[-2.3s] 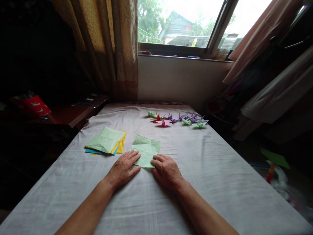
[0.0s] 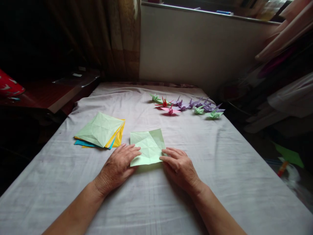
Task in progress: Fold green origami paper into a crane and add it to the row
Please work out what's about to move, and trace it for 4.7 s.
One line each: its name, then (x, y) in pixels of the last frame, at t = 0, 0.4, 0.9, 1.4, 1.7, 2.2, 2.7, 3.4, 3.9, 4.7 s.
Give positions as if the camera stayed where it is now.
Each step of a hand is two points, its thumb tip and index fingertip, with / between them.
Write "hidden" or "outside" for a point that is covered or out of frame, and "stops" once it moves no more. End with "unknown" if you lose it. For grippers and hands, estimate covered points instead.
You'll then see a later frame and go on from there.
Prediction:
left hand: (133, 163)/(141, 156) (131, 164)/(141, 164) (133, 157)/(135, 149) (140, 162)/(146, 148) (135, 163)/(134, 146) (130, 162)/(136, 163) (136, 156)/(134, 141) (150, 183)/(152, 158) stops
right hand: (164, 160)/(159, 159) (168, 167)/(159, 160) (162, 151)/(165, 158) (159, 148)/(159, 138) (162, 160)/(156, 151) (159, 162)/(154, 159) (160, 151)/(165, 159) (160, 151)/(163, 154) (152, 168)/(147, 151) (160, 178)/(156, 157)

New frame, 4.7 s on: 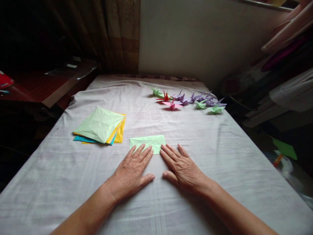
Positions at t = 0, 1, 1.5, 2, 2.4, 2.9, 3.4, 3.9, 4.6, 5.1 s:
light green origami paper sheet: (147, 144) (151, 147) (152, 151) (146, 145) stops
left hand: (152, 176)/(154, 153) (139, 152)/(145, 150) (140, 154)/(145, 148) (139, 155)/(147, 150) (140, 153)/(142, 140) (147, 160)/(150, 151) (147, 160)/(149, 151) (145, 154)/(147, 151) (138, 152)/(139, 148) (148, 167)/(151, 154)
right hand: (162, 172)/(158, 152) (161, 142)/(162, 142) (163, 152)/(156, 141) (162, 151)/(156, 149) (155, 148)/(155, 152) (153, 145)/(156, 150) (154, 145)/(156, 147) (148, 153)/(151, 143) (157, 149)/(158, 142) (157, 149)/(158, 142)

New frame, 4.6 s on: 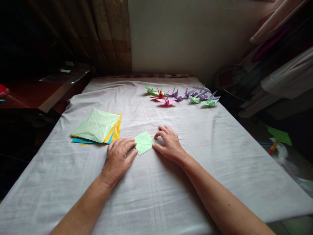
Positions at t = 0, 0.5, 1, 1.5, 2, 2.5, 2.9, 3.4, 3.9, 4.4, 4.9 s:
light green origami paper sheet: (143, 143) (143, 141) (143, 142) (143, 142) (143, 142) (143, 138) stops
left hand: (135, 149)/(136, 145) (146, 162)/(148, 150) (136, 164)/(139, 145) (136, 151)/(133, 136) (136, 152)/(134, 136) (136, 148)/(141, 143) (138, 151)/(145, 146) stops
right hand: (154, 145)/(155, 138) (154, 145)/(155, 138) (154, 145)/(154, 138) (154, 145)/(154, 138) (155, 145)/(154, 138) (155, 144)/(154, 126) (150, 146)/(146, 150) (155, 151)/(152, 151) (155, 140)/(157, 144) (156, 141)/(157, 143) (156, 140)/(156, 138)

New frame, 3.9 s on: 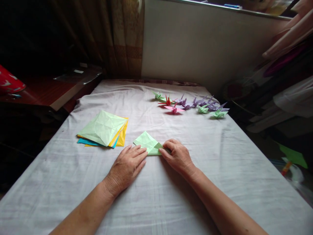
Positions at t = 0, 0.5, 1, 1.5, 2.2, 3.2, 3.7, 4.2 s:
light green origami paper sheet: (148, 144) (148, 143) (148, 143) (148, 143) (150, 144) (152, 142) (153, 143) (150, 151)
left hand: (144, 160)/(149, 153) (145, 160)/(151, 154) (145, 160)/(151, 154) (145, 160)/(151, 154) (139, 156)/(144, 149) (137, 150)/(135, 136) (145, 158)/(143, 142) (135, 152)/(140, 142)
right hand: (161, 148)/(163, 152) (162, 148)/(162, 151) (162, 148)/(162, 146) (155, 152)/(159, 149) (166, 152)/(165, 150) (162, 150)/(158, 149) (155, 152)/(155, 147) (162, 154)/(160, 138)

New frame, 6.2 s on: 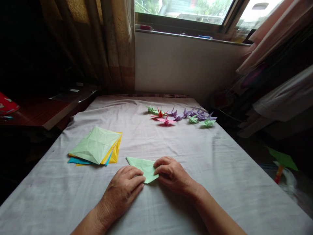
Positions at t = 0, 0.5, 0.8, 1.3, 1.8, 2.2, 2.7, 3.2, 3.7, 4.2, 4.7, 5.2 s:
light green origami paper sheet: (145, 168) (145, 168) (144, 167) (144, 167) (144, 167) (144, 167) (143, 166) (142, 165) (143, 164) (143, 166) stops
right hand: (158, 175)/(154, 176) (155, 174)/(154, 175) (156, 174)/(154, 175) (156, 173)/(154, 175) (155, 173)/(155, 175) (156, 172)/(156, 174) (151, 165)/(154, 167) (149, 164)/(153, 164) (146, 167)/(150, 159) (158, 159)/(159, 155) (145, 175)/(139, 167) (145, 176)/(140, 165)

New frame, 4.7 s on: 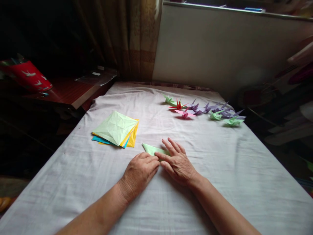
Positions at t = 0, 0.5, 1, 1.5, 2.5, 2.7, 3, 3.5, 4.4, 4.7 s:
left hand: (159, 166)/(161, 166) (157, 168)/(160, 167) (157, 168)/(160, 166) (152, 156)/(154, 155) (146, 152)/(149, 151) (154, 161)/(156, 161) (159, 168)/(159, 170) (162, 172)/(161, 173) (153, 161)/(157, 161) (152, 157)/(153, 152)
right hand: (160, 163)/(155, 154) (160, 163)/(155, 153) (159, 162)/(156, 150) (159, 164)/(156, 150) (159, 164)/(155, 151) (159, 163)/(155, 150) (159, 163)/(156, 150) (159, 163)/(156, 150) (166, 157)/(166, 153) (167, 158)/(166, 152)

